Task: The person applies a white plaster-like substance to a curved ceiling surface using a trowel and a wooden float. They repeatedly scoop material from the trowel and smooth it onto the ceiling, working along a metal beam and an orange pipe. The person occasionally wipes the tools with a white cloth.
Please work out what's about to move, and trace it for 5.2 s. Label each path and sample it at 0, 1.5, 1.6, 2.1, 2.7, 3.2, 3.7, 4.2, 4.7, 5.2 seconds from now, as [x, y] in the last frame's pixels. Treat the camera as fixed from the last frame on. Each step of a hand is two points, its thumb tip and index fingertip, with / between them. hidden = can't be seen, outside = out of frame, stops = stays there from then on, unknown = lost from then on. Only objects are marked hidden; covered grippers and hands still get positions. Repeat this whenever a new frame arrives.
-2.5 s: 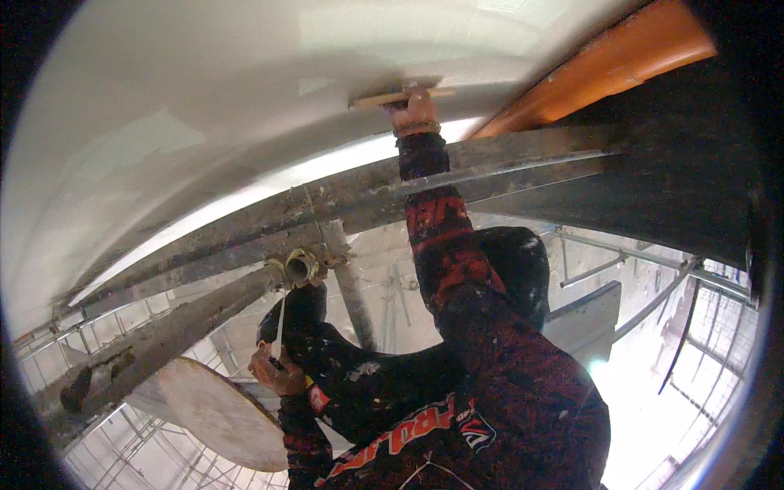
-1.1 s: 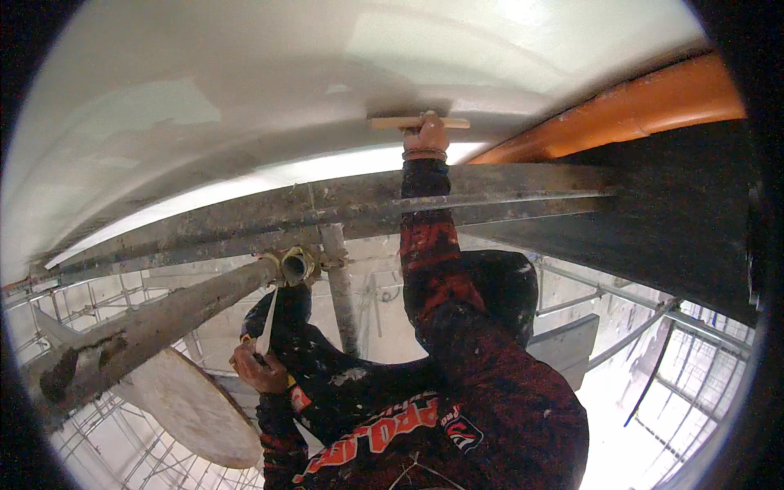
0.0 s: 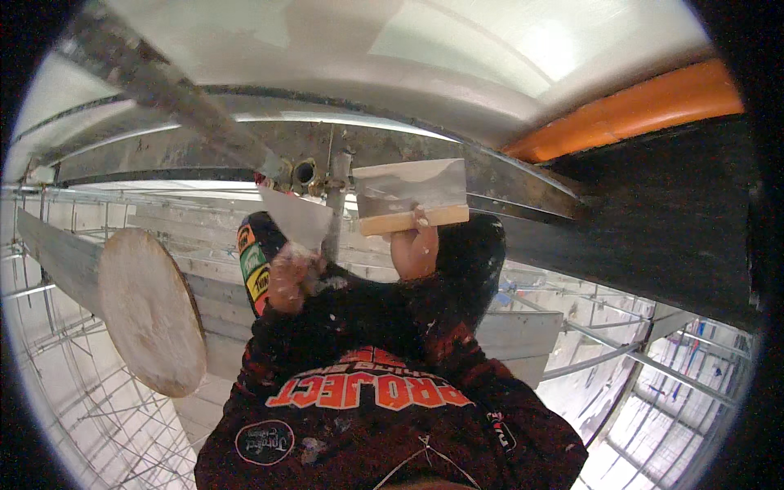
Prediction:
wide rectangular steel scraper with wooden grip: [412, 195] [326, 229] [338, 228] [312, 276] [351, 266] [361, 143] [310, 112] [311, 113] [297, 116] [310, 119]
triangular putty knife with yellow-black handle: [303, 229] [470, 259] [449, 264] [389, 274] [425, 221] [459, 214] [463, 230] [458, 233] [453, 232] [455, 224]
left hand: [301, 251]/[312, 247] [263, 233]/[265, 199] [266, 232]/[272, 205] [322, 295]/[324, 259] [329, 246]/[341, 226] [356, 159]/[343, 133] [306, 108]/[294, 86] [310, 102]/[301, 82] [299, 95]/[290, 75] [310, 104]/[302, 87]
right hand: [424, 211]/[417, 199] [465, 303]/[439, 296] [463, 298]/[432, 303] [420, 318]/[399, 321] [462, 251]/[460, 226] [475, 239]/[482, 217] [469, 242]/[476, 227] [471, 240]/[475, 228] [467, 246]/[474, 226] [465, 237]/[476, 212]

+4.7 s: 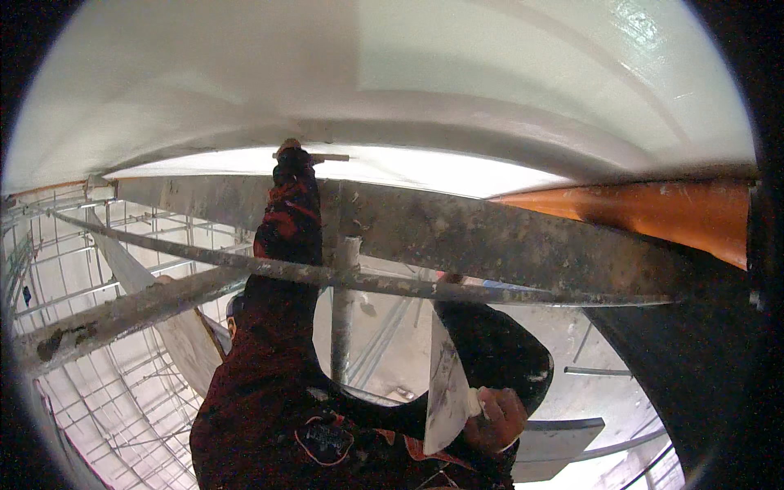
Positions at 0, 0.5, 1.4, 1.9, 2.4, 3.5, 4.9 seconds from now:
wide rectangular steel scraper with wooden grip: [314, 157] [333, 154] [254, 95] [292, 153] [317, 148] [337, 152] [371, 158]
triangular putty knife with yellow-black handle: [451, 392] [453, 389] [472, 384] [471, 394] [465, 401] [474, 415] [473, 410]
left hand: [311, 130]/[297, 106] [330, 136]/[320, 114] [246, 110]/[223, 91] [294, 147]/[279, 136] [323, 131]/[308, 119] [341, 154]/[325, 137] [376, 167]/[356, 155]
right hand: [464, 411]/[481, 393] [464, 402]/[485, 383] [478, 403]/[493, 384] [481, 411]/[495, 391] [469, 413]/[490, 398] [476, 424]/[499, 407] [473, 416]/[494, 403]

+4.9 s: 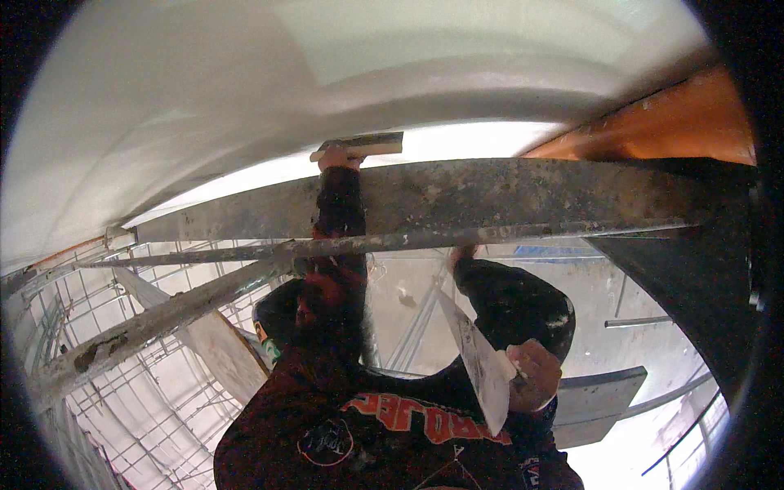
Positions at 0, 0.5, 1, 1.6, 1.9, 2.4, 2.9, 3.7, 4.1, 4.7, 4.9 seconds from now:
wide rectangular steel scraper with wooden grip: [360, 146] [374, 134] [313, 101] [397, 136] [415, 126] [381, 84] [373, 282] [332, 385] [393, 245] [464, 108] [450, 83]
triangular putty knife with yellow-black handle: [489, 364] [489, 371] [499, 337] [493, 351] [505, 363] [520, 338] [497, 346] [355, 423] [473, 320] [503, 335] [502, 331]
left hand: [367, 152]/[346, 146] [391, 121]/[374, 115] [298, 118]/[282, 116] [399, 134]/[383, 129] [420, 119]/[403, 113] [373, 108]/[359, 104] [351, 301]/[337, 292] [288, 364]/[305, 353] [380, 258]/[376, 238] [475, 128]/[456, 114] [452, 91]/[427, 73]
right hand: [491, 371]/[508, 352] [494, 374]/[513, 352] [496, 360]/[509, 331] [499, 368]/[511, 341] [507, 374]/[519, 347] [512, 362]/[530, 333] [494, 401]/[484, 378] [414, 436]/[391, 436] [507, 362]/[512, 349] [517, 366]/[533, 347] [515, 366]/[531, 347]

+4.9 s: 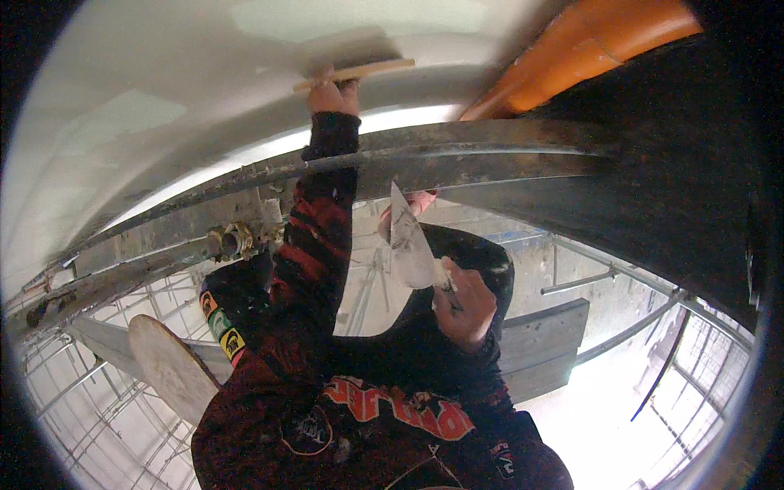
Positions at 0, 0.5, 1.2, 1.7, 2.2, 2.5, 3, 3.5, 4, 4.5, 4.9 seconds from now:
wide rectangular steel scraper with wooden grip: [354, 73] [365, 130] [367, 114] [347, 74] [279, 125] [317, 131] [328, 130] [318, 126] [254, 81] [276, 181] [229, 308]
triangular putty knife with yellow-black handle: [418, 255] [416, 263] [412, 271] [418, 247] [405, 243] [405, 246] [401, 262] [406, 259] [412, 240] [399, 237] [364, 299]
left hand: [356, 79]/[336, 68] [366, 143]/[347, 132] [379, 113]/[358, 96] [335, 83]/[318, 80] [259, 138]/[262, 134] [320, 138]/[302, 135] [329, 119]/[314, 113] [316, 120]/[302, 113] [241, 97]/[229, 96] [264, 207]/[247, 192] [220, 332]/[211, 314]
right hand: [441, 289]/[448, 261] [441, 293]/[447, 267] [440, 294]/[442, 269] [441, 284]/[443, 258] [435, 281]/[435, 255] [437, 280]/[435, 253] [438, 287]/[434, 255] [438, 284]/[436, 256] [436, 278]/[438, 250] [421, 275]/[423, 246] [393, 342]/[376, 332]

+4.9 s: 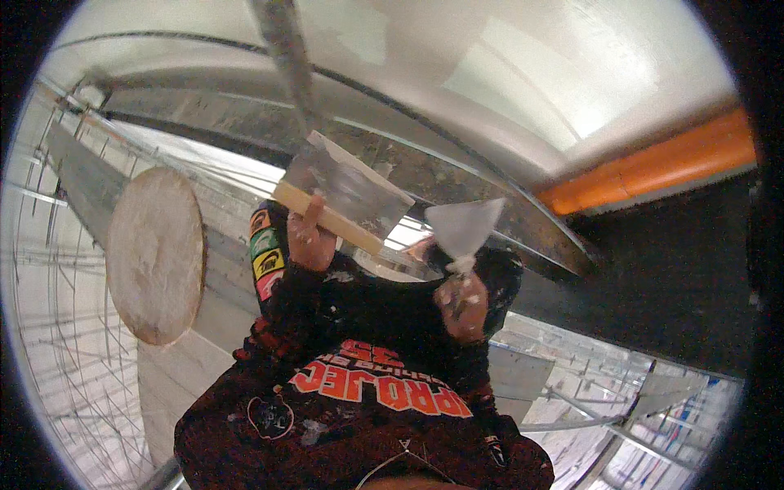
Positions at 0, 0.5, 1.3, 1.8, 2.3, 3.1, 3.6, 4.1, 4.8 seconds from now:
wide rectangular steel scraper with wooden grip: [343, 194] [251, 233] [96, 258] [137, 247] [158, 257] [141, 251] [239, 252] [274, 196] [357, 241]
triangular putty knife with yellow-black handle: [463, 238] [357, 246] [379, 218] [381, 220] [377, 224] [357, 225] [338, 234] [372, 245] [464, 231]
left hand: [317, 206]/[314, 190] [239, 236]/[241, 225] [109, 272]/[107, 261] [132, 253]/[134, 241] [146, 271]/[150, 257] [141, 259]/[121, 242] [237, 234]/[255, 209] [277, 224]/[282, 212] [315, 233]/[336, 210]
right hand: [467, 276]/[451, 270] [371, 298]/[363, 277] [387, 237]/[390, 218] [388, 236]/[390, 220] [383, 242]/[385, 222] [378, 261]/[366, 258] [372, 281]/[349, 273] [404, 311]/[392, 278] [447, 279]/[456, 261]

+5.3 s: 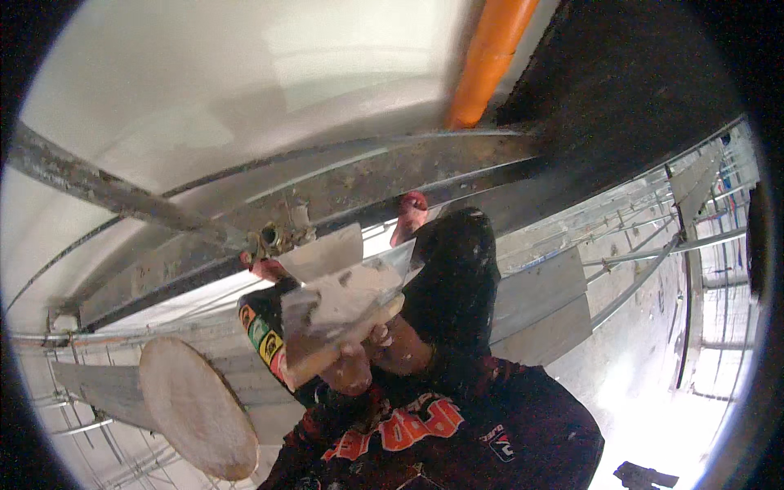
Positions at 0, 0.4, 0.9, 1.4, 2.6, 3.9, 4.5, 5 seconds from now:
wide rectangular steel scraper with wooden grip: [347, 316] [362, 300] [351, 308] [402, 216] [377, 158] [379, 156] [379, 133] [381, 144]
triangular putty knife with yellow-black handle: [325, 256] [349, 232] [323, 243] [221, 142] [182, 163] [182, 157] [183, 158] [184, 151]
left hand: [330, 344]/[332, 321] [323, 322]/[331, 304] [315, 290]/[330, 279] [241, 166]/[246, 163] [212, 182]/[218, 178] stops
right hand: [364, 338]/[358, 327] [407, 300]/[386, 299] [389, 306]/[373, 298] [422, 221]/[416, 210] [370, 159]/[377, 151] [378, 157]/[383, 154] [373, 136]/[380, 128] [391, 147]/[394, 144]

